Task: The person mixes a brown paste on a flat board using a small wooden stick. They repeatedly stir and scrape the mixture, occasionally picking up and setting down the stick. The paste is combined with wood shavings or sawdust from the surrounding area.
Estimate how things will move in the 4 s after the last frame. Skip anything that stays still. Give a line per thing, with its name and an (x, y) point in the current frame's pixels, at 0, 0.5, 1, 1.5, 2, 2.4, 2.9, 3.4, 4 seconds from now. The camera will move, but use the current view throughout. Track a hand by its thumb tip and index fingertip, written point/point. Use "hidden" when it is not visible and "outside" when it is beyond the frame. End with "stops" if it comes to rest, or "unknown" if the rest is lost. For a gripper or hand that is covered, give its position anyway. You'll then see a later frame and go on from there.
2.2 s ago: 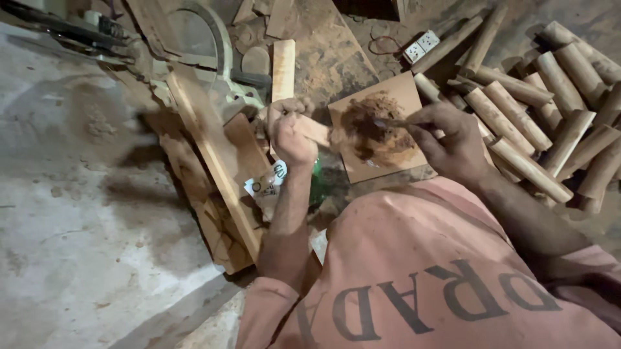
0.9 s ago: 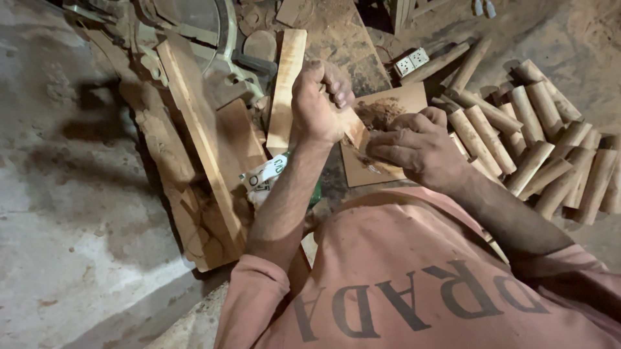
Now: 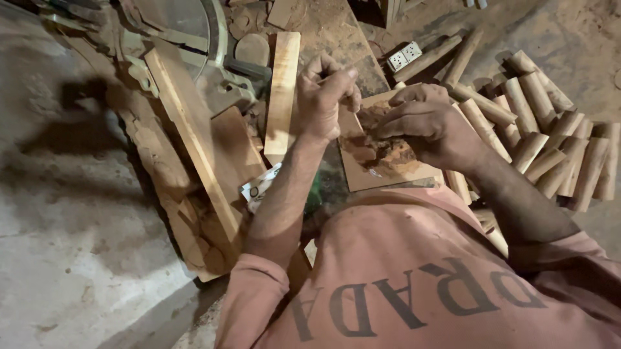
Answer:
flat wooden stick: (353, 118) (350, 121) (340, 118) (339, 118) (342, 124) (346, 122) (342, 119) (334, 120) (348, 133)
small metal scraper: (374, 141) (384, 141) (369, 145) (358, 150) (363, 158) (370, 157) (373, 149) (370, 158) hidden
left hand: (350, 71)/(337, 81) (336, 79)/(333, 80) (340, 91)/(353, 67) (340, 95)/(355, 68) (334, 93)/(343, 68) (328, 88)/(337, 66) (321, 91)/(330, 64) (302, 91)/(311, 67) (335, 119)/(344, 94)
right hand: (410, 137)/(379, 133) (406, 139)/(395, 135) (402, 146)/(378, 140) (379, 155)/(358, 146) (383, 168)/(367, 155) (390, 168)/(372, 157) (411, 145)/(379, 139) (402, 151)/(369, 157) (394, 135)/(386, 126)

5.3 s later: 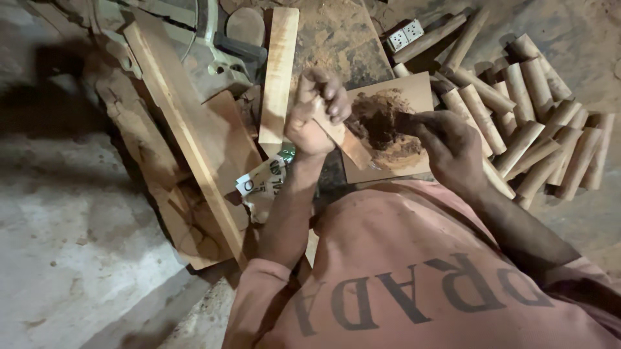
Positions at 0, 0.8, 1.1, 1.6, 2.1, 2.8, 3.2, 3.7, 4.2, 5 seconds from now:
flat wooden stick: (342, 136) (329, 139) (332, 129) (339, 130) (333, 136) (318, 117) (356, 95) (320, 158) hidden hidden
small metal scraper: (398, 121) (374, 149) (384, 160) (379, 162) hidden hidden (444, 120) hidden hidden hidden
left hand: (313, 105)/(321, 82) (291, 96)/(306, 71) (287, 84)/(299, 63) (325, 75)/(338, 68) (321, 75)/(332, 90) (319, 55)/(322, 64) (309, 55)/(312, 59) (248, 124)/(247, 121) (190, 288)/(189, 273) outside
right hand: (420, 130)/(414, 120) (381, 153)/(376, 151) (393, 161)/(388, 159) (400, 165)/(390, 159) (381, 202)/(362, 190) (377, 176)/(369, 170) (460, 120)/(455, 121) (335, 188)/(305, 194) (260, 260)/(243, 271) outside

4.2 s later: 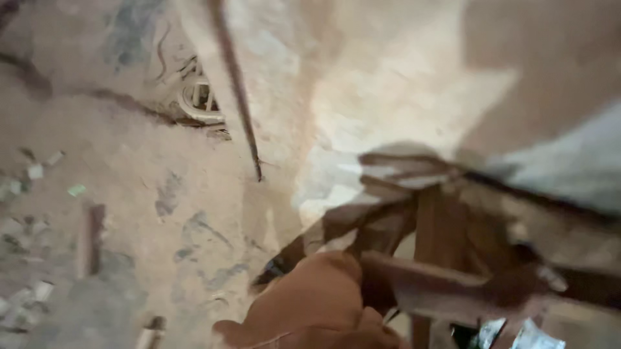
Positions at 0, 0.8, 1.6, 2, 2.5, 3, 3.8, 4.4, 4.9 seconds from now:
flat wooden stick: hidden hidden hidden (406, 132) (389, 231) (382, 214) (380, 202) (380, 202) hidden
small metal scraper: hidden hidden hidden (467, 339) outside outside outside outside (457, 347)
left hand: (530, 186)/(529, 184) outside outside (371, 141)/(371, 134) (358, 224)/(360, 216) (360, 220)/(364, 213) (451, 333)/(461, 333) (443, 332)/(465, 326) (441, 318)/(453, 321)
right hand: (485, 248)/(492, 230) outside (472, 61)/(477, 54) (472, 347)/(474, 348) outside outside outside outside (442, 339)/(448, 338)

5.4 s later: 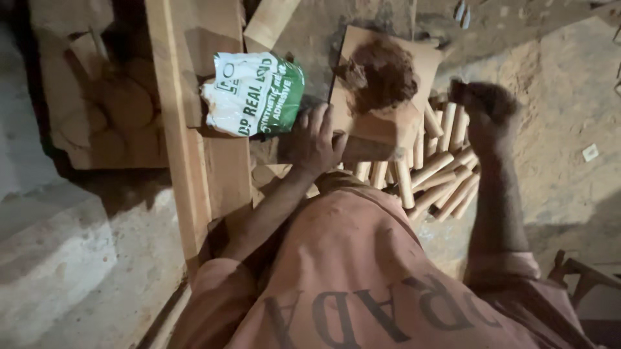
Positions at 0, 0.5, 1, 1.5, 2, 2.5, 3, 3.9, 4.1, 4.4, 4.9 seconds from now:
small metal scraper: (456, 90) (442, 69) (426, 45) (377, 83) (389, 89) (354, 45) (353, 43) (411, 84) (426, 100) (421, 59) (435, 91)
square mixing board: (383, 89) (353, 82) (368, 65) (378, 51) (370, 62) (349, 62) (339, 59) (349, 65) (366, 75) (384, 84) (380, 97)
lump of brown sawdust paste: (378, 76) (376, 85) (374, 73) (378, 60) (373, 71) (363, 75) (364, 76) (380, 89) (382, 92) stops
right hand: (468, 100)/(463, 90) (354, 59)/(343, 64) (446, 48)/(439, 43) (380, 107)/(370, 88) (425, 90)/(417, 86) (369, 34)/(364, 42) (360, 49)/(355, 49) (433, 83)/(417, 89) (450, 99)/(433, 102) (441, 66)/(429, 63) (456, 89)/(441, 83)

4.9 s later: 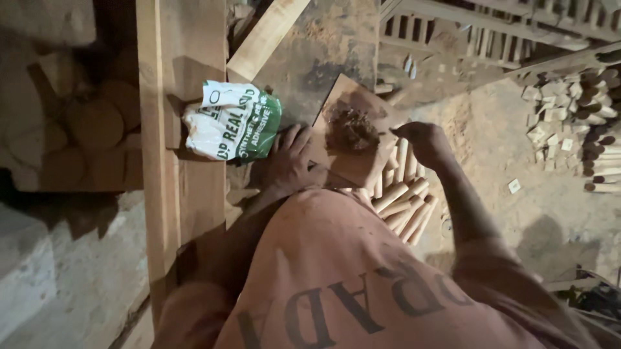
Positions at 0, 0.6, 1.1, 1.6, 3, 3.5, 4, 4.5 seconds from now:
small metal scraper: (393, 132) (393, 150) (402, 134) (381, 181) (361, 105) (373, 123) (370, 121) (376, 130)
square mixing board: (354, 132) (363, 126) (357, 131) (351, 131) (343, 122) (342, 128) (338, 123) (342, 126)
left hand: (323, 168)/(312, 139) (323, 153)/(317, 134) (326, 149)/(323, 137) (322, 155)/(311, 122) (310, 160)/(302, 136) (317, 171)/(306, 135) (316, 169)/(300, 130) (306, 163)/(300, 131)
right hand: (410, 131)/(398, 125) (408, 152)/(417, 131) (411, 138)/(405, 128) (387, 179)/(382, 171) (380, 108)/(359, 111) (392, 131)/(381, 125) (388, 123)/(374, 123) (389, 127)/(381, 124)

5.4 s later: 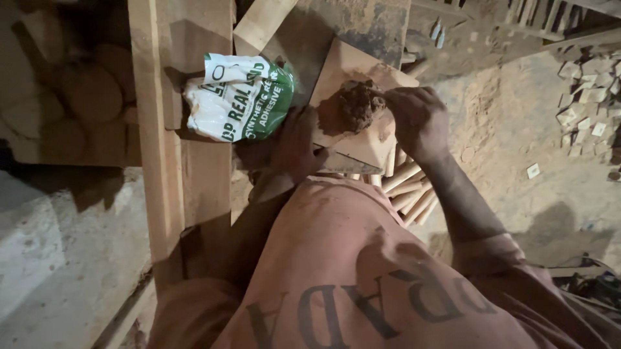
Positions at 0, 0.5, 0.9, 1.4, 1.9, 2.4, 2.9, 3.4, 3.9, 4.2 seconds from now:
small metal scraper: (385, 98) (364, 107) (420, 106) (410, 111) (401, 123) (397, 126) (398, 130) (435, 127) (426, 92) (402, 102)
square mixing board: (359, 104) (358, 104) (363, 104) (375, 102) (372, 102) (373, 103) (375, 100) (372, 100) (371, 97) (370, 95)
left hand: (326, 151)/(311, 111) (324, 149)/(313, 112) (329, 145)/(319, 110) (344, 145)/(335, 107) (343, 142)/(332, 101) (347, 145)/(334, 105) (349, 142)/(332, 103) (345, 141)/(329, 100) stops
right hand: (388, 104)/(382, 100) (380, 108)/(370, 111) (422, 114)/(424, 108) (418, 123)/(421, 121) (392, 141)/(404, 117) (390, 149)/(393, 128) (389, 152)/(385, 148) (438, 134)/(439, 130) (433, 94)/(428, 92) (420, 106)/(403, 105)

